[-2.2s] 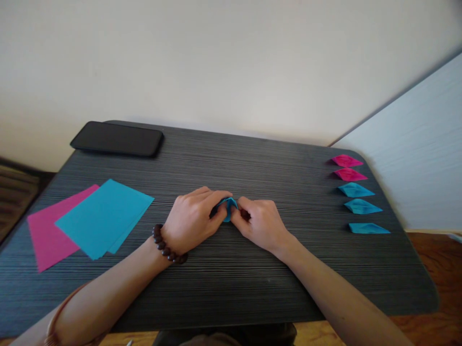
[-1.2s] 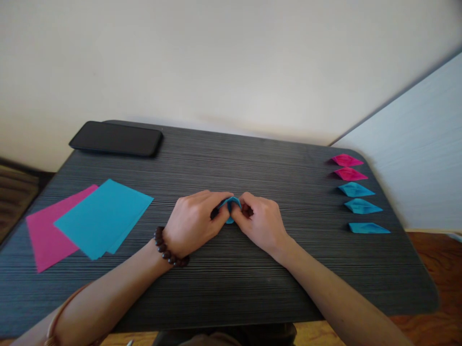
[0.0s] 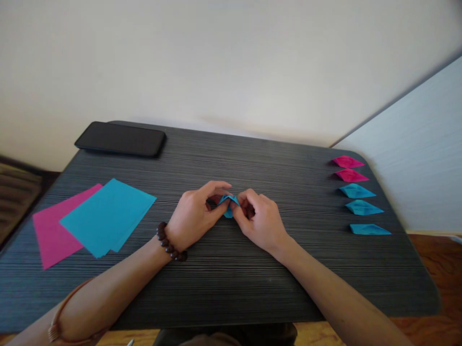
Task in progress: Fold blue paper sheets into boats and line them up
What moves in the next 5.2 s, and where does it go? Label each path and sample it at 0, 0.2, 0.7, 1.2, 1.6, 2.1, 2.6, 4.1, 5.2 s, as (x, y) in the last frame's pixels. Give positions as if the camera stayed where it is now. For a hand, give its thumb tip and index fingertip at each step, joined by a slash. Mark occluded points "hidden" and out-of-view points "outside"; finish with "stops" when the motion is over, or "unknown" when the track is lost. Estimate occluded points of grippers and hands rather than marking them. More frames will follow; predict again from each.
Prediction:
left hand: (227, 203)/(231, 187) (225, 202)/(230, 189) (228, 207)/(232, 197) (226, 202)/(230, 193) (228, 203)/(231, 194) (228, 207)/(228, 200) (221, 213)/(232, 208) (230, 208)/(231, 202) (232, 202)/(232, 208)
right hand: (235, 206)/(237, 208) (235, 206)/(238, 212) (237, 206)/(241, 210) (238, 204)/(237, 196) (240, 203)/(237, 202) (242, 205)/(234, 202) (245, 214)/(234, 206) (239, 207)/(240, 209) (240, 204)/(238, 208)

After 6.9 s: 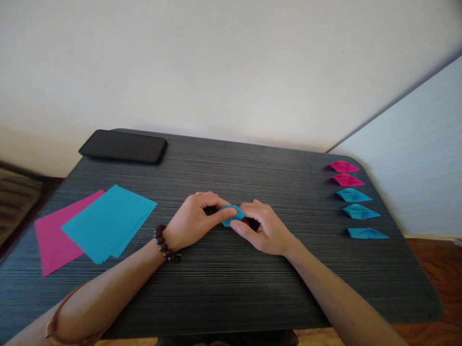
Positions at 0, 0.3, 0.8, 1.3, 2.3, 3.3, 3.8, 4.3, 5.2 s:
blue folded paper boat: (232, 214) (235, 208) (233, 214) (233, 213) (234, 210) (232, 212) (238, 205) (238, 196) (233, 205)
left hand: (236, 211)/(235, 214) (233, 213)/(234, 212) (233, 216)/(234, 211) (232, 208)/(235, 210) (230, 207)/(234, 204) (229, 209)/(235, 207) (227, 200)/(229, 194) (220, 190)/(225, 192) (227, 214)/(224, 209)
right hand: (233, 223)/(239, 230) (239, 213)/(244, 225) (239, 213)/(239, 216) (239, 211)/(237, 212) (242, 208)/(238, 208) (239, 211)/(237, 209) (250, 201)/(248, 200) (258, 193)/(256, 194) (247, 209)/(247, 208)

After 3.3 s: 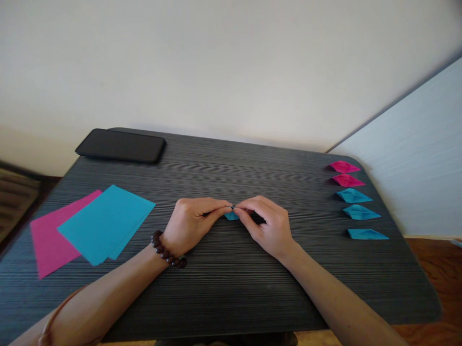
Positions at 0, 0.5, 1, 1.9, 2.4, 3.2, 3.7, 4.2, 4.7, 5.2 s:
blue folded paper boat: (232, 213) (237, 206) (237, 198) (233, 206) stops
left hand: (229, 210)/(235, 208) (226, 201)/(229, 195) (220, 191)/(224, 193) (227, 215)/(224, 210) (224, 209)/(221, 208) (224, 208)/(221, 206) (228, 208)/(221, 204) (224, 206)/(218, 204) (220, 205)/(217, 202) (220, 206)/(212, 202)
right hand: (239, 213)/(237, 211) (249, 202)/(248, 201) (258, 194)/(256, 195) (247, 211)/(246, 209) (242, 210)/(242, 211) (243, 207)/(239, 205) (234, 208)/(240, 203) (245, 206)/(243, 202) (247, 205)/(243, 201) (251, 202)/(241, 197)

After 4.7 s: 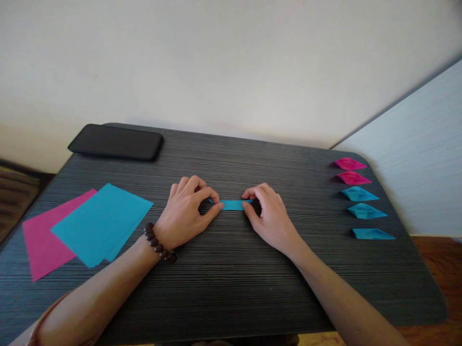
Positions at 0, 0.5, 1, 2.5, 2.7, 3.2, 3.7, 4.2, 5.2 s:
left hand: (220, 204)/(216, 201) (220, 205)/(212, 201) (220, 205)/(220, 200) (222, 207)/(228, 201) (222, 207)/(226, 206) (223, 207)/(227, 205) (221, 209)/(227, 206) (217, 209)/(226, 204) (218, 209)/(230, 205)

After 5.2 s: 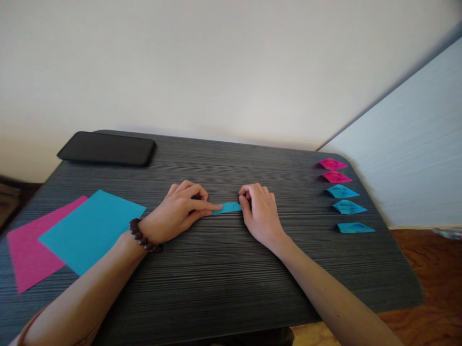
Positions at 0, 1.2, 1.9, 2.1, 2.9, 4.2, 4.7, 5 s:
left hand: (210, 211)/(223, 206) (215, 208)/(219, 207) (214, 210)/(214, 202) (213, 209)/(215, 200) (208, 202)/(213, 200) (215, 209)/(219, 206) stops
right hand: (242, 197)/(240, 196) (231, 208)/(228, 207) (232, 209)/(231, 205) (230, 211)/(229, 204) (238, 205)/(230, 202) (230, 211)/(225, 207) (230, 210)/(225, 207) (233, 208)/(227, 206)

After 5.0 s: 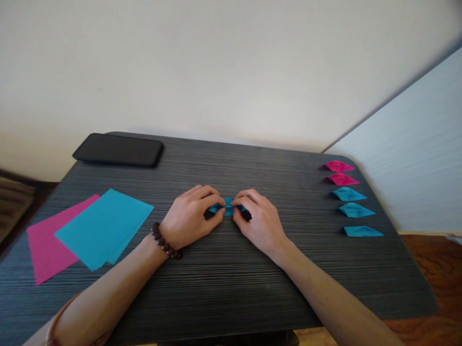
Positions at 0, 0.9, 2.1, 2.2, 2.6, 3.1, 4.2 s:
blue folded paper boat: (227, 207) (228, 206) (226, 213) (226, 212) (234, 213) (235, 210) (232, 209)
left hand: (222, 209)/(225, 207) (223, 207)/(224, 206) (223, 204)/(223, 210) (223, 201)/(224, 209) (234, 213)/(234, 214) (231, 214)/(233, 210) (226, 220)/(227, 210)
right hand: (238, 209)/(232, 207) (235, 208)/(232, 206) (246, 205)/(243, 213) (246, 214)/(243, 213) (245, 207)/(244, 209) (241, 214)/(240, 210) (247, 213)/(245, 212)

